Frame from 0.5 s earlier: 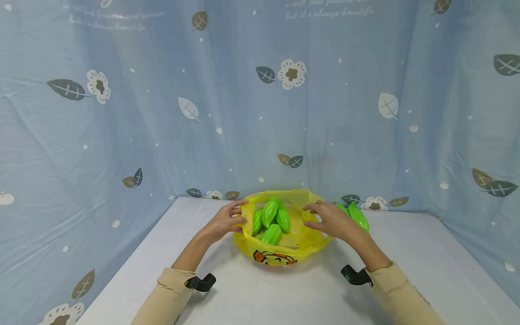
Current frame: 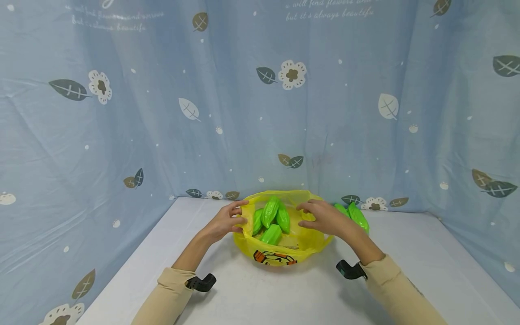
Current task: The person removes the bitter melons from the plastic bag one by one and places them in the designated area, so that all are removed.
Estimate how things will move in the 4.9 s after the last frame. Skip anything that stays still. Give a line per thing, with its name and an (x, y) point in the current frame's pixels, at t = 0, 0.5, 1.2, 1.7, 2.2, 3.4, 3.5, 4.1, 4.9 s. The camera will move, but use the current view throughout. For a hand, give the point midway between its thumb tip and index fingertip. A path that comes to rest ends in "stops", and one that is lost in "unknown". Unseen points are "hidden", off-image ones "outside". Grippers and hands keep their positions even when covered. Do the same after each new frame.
right hand: (296, 220) (289, 222) (278, 225) (270, 231) (266, 240) stops

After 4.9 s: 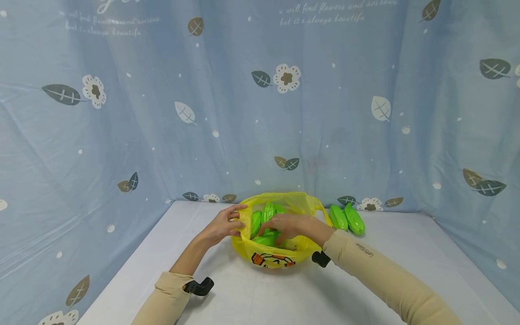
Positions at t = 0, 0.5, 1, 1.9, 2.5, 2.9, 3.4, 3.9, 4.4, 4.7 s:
green bitter melon: (267, 238) (268, 236) (277, 229) (294, 217) (314, 215) (325, 218) (336, 218) (345, 214) (353, 210) (359, 207)
right hand: (265, 244) (269, 239) (274, 229) (294, 217) (314, 215) (324, 218) (336, 218) (347, 213) (356, 208) (363, 206)

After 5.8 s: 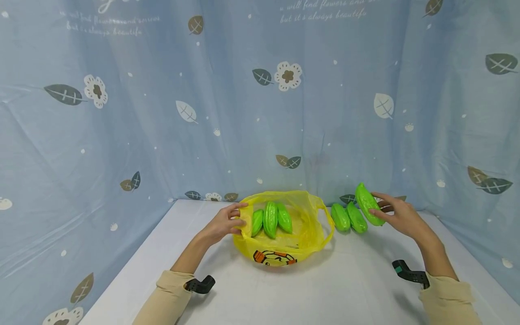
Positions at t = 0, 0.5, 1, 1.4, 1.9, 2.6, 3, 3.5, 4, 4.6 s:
green bitter melon: (369, 205) (370, 206) (375, 210) (376, 213) (375, 217) stops
right hand: (372, 204) (373, 205) (379, 208) (380, 212) (380, 215) (380, 217) (380, 218) (380, 218) (382, 215) (377, 206)

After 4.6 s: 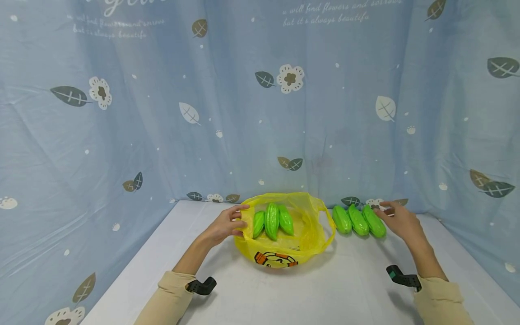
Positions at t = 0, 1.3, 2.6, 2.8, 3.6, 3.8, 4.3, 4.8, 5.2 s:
right hand: (379, 208) (359, 206) (335, 222) (333, 223) (314, 225) (310, 223) (300, 218) (292, 212) (290, 210)

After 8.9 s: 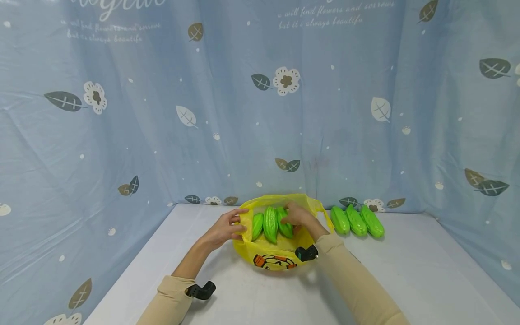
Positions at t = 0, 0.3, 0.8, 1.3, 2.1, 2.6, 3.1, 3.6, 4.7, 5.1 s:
green bitter melon: (285, 223) (284, 222) (284, 220) (286, 220) (288, 219) (292, 220) (302, 221) (313, 225) (337, 234) (343, 238)
right hand: (281, 215) (281, 214) (282, 213) (283, 213) (286, 212) (291, 213) (302, 215) (312, 218) (338, 227) (343, 228)

